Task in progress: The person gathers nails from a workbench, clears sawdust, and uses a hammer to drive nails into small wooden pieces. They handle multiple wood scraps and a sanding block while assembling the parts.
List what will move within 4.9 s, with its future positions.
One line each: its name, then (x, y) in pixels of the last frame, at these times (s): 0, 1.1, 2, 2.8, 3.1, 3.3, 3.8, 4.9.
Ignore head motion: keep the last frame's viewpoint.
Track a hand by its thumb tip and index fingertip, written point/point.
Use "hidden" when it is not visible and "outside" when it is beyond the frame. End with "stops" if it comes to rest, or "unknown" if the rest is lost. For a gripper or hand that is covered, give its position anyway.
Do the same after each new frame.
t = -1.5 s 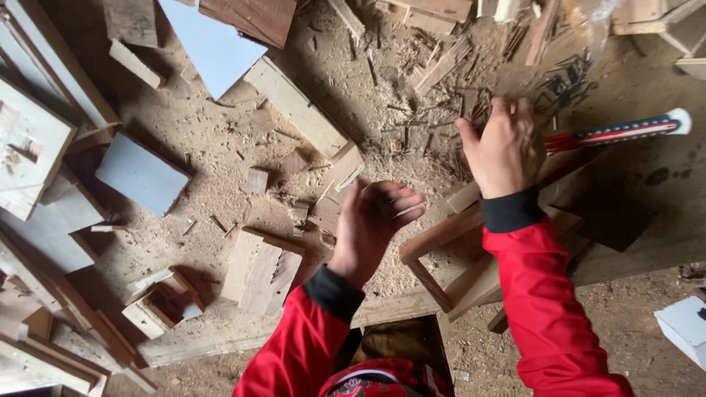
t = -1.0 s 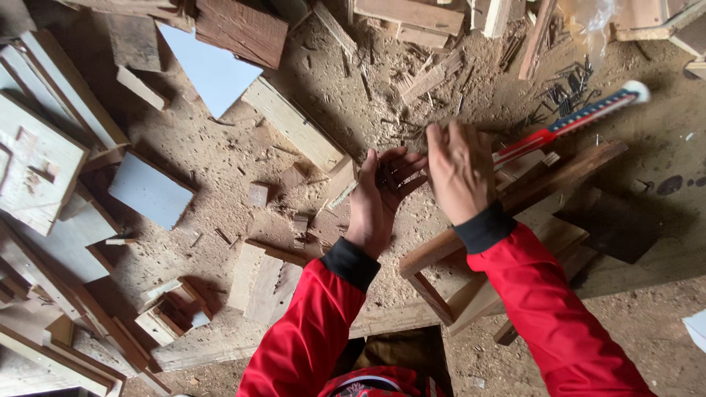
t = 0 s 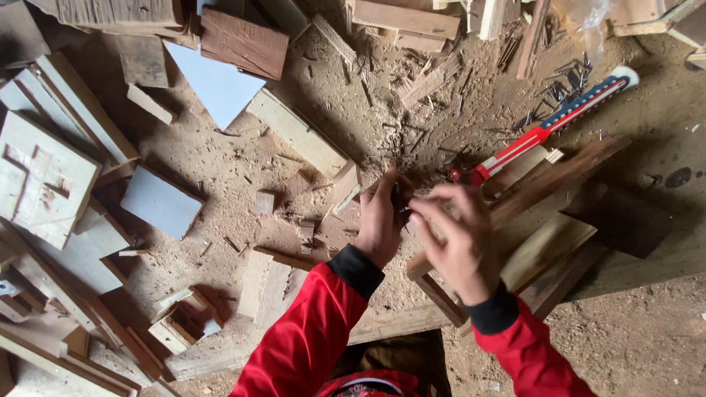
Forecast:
bunch of rusty brown nails: (398, 198) (364, 209) (355, 214) (361, 219) (338, 234) (309, 236) (291, 233) (204, 241)
left hand: (387, 165)/(403, 176) (343, 194)/(364, 197) (330, 201)/(354, 202) (326, 209)/(356, 208) (311, 220)/(323, 236) (279, 226)/(297, 239) (263, 226)/(282, 230) (167, 232)/(188, 236)
right hand: (414, 216)/(418, 204) (415, 160)/(404, 134) (407, 185)/(392, 164) (355, 252)/(349, 242) (363, 246)/(355, 237) (388, 194)/(394, 180) (381, 182)/(380, 170) (382, 140)/(377, 131)

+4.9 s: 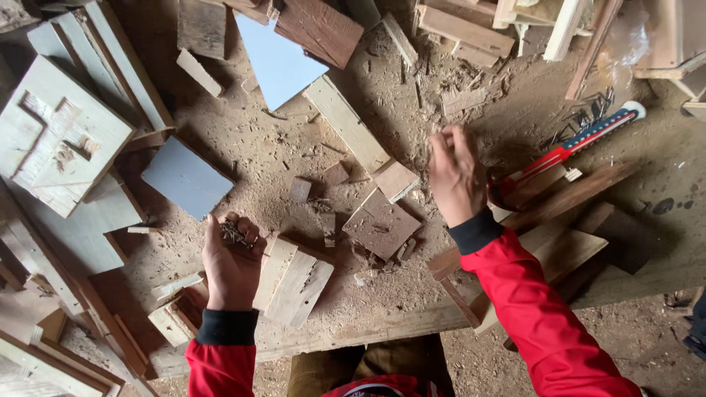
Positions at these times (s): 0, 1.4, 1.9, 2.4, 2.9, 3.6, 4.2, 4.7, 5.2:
bunch of rusty brown nails: (234, 234) (227, 252) (231, 247) (242, 234) stops
left hand: (208, 217)/(230, 222) (208, 237)/(224, 247) (187, 249)/(219, 239) (193, 268)/(201, 248) (369, 257)/(370, 247) (451, 197)/(452, 188) (474, 191)/(473, 176) (465, 194)/(470, 190) (458, 209)/(461, 190)
right hand: (437, 148)/(434, 139) (474, 172)/(477, 165) (287, 262)/(283, 254) (277, 251)/(268, 240) (481, 228)/(479, 219) (529, 178)/(531, 149) (518, 174)/(524, 167) (518, 185)/(516, 177) (481, 190)/(481, 165)

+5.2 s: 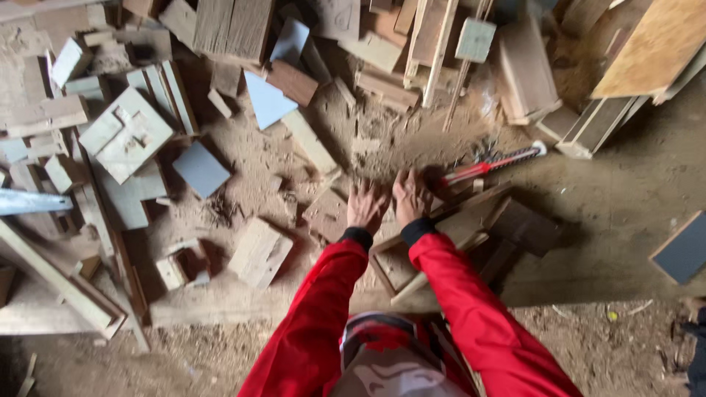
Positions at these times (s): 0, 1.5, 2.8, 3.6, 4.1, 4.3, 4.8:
few small loose nails: hidden (311, 259) (284, 232) (289, 239) (287, 244) (280, 249) (256, 262)
left hand: (380, 197)/(383, 183) (310, 248)/(315, 248) (277, 226)/(286, 221) (286, 230)/(297, 225) (289, 242)/(296, 228) (285, 247)/(293, 231) (251, 257)/(259, 241)
right hand: (404, 187)/(403, 168) (409, 193)/(416, 181) (395, 185)/(396, 176) (362, 217)/(363, 215) (283, 253)/(287, 246) (275, 256)/(278, 250) (262, 272)/(257, 261)

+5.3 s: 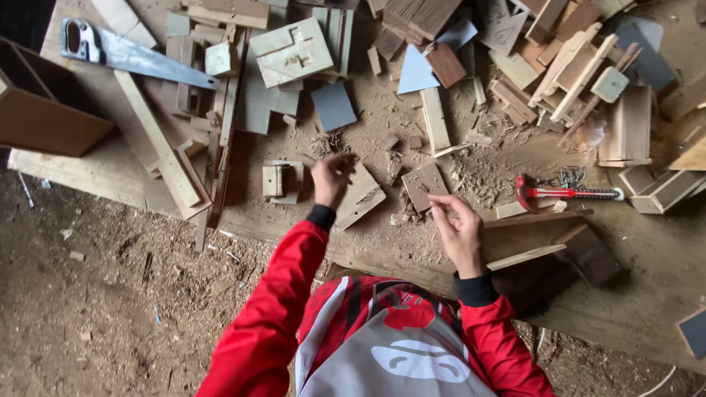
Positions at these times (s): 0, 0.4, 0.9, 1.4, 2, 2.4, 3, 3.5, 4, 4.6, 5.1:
red claw hammer with stars-and-stripes handle: (566, 193) (566, 193) (566, 193) (566, 193) (566, 193) (576, 194) (580, 217) stops
bunch of dark steel nails: (571, 176) (571, 176) (571, 176) (571, 176) (571, 176) (571, 176) (558, 179) (556, 188) (539, 182) (529, 191) (514, 189)
left hand: (351, 160)/(354, 150) (328, 178)/(327, 166) (330, 172)/(327, 169) (362, 167)/(362, 160) (540, 178)/(547, 172) (524, 187)/(529, 171) (515, 218)/(521, 203) (505, 205)/(511, 197) (500, 193)/(506, 187) (533, 171)/(544, 166) (511, 180)/(503, 186)
right hand: (433, 207)/(429, 195) (450, 216)/(447, 207) (491, 225)/(490, 218) (504, 229)/(504, 223) (587, 186)/(592, 181) (588, 200)/(591, 191) (558, 177)/(588, 166) (573, 189)/(585, 181) (560, 178)/(568, 170) (553, 184)/(557, 180) (537, 176)/(550, 163)

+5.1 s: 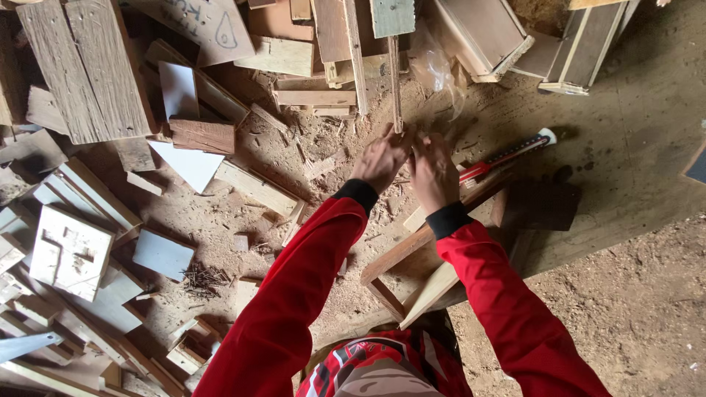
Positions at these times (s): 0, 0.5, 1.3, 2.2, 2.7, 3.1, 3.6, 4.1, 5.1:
bunch of dark steel nails: (409, 154) (412, 158) (409, 160) (350, 201) (287, 311) (248, 323) (210, 271) stops
left hand: (398, 150)/(391, 168) (401, 146)/(408, 143) (415, 147)/(404, 126) (358, 210)/(361, 208) (259, 379)/(245, 375) outside outside (265, 338)/(265, 327) (293, 308)/(292, 296)
right hand: (412, 151)/(417, 129) (415, 164)/(420, 145) (446, 157)/(439, 151) (404, 206)/(394, 199) (262, 316)/(242, 342) (225, 327)/(221, 332) (226, 290)/(239, 264) (356, 249)/(353, 238) (401, 152)/(395, 132)

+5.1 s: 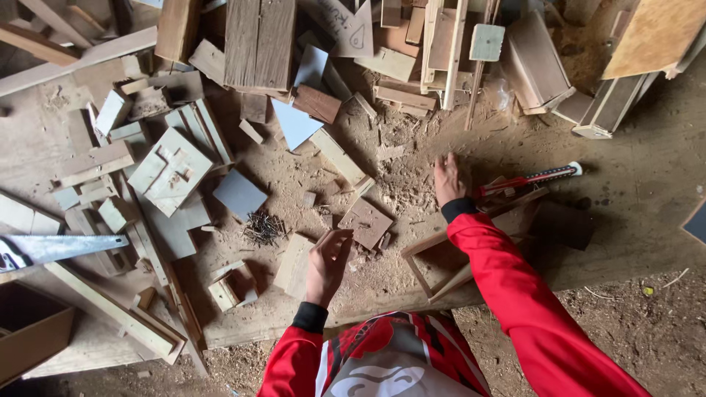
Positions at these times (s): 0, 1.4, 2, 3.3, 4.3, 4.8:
red claw hammer with stars-and-stripes handle: (518, 182) (518, 182) (513, 187) (557, 178) stops
left hand: (350, 240)/(350, 232) (290, 288)/(296, 280) (321, 281)/(326, 271) (339, 268)/(341, 258) (401, 191)/(414, 176) (385, 210)/(391, 184)
right hand: (441, 167)/(439, 152) (383, 254)/(378, 246) (455, 207)/(456, 177) (438, 181)/(443, 156) (439, 187)/(437, 176) (404, 208)/(398, 183)

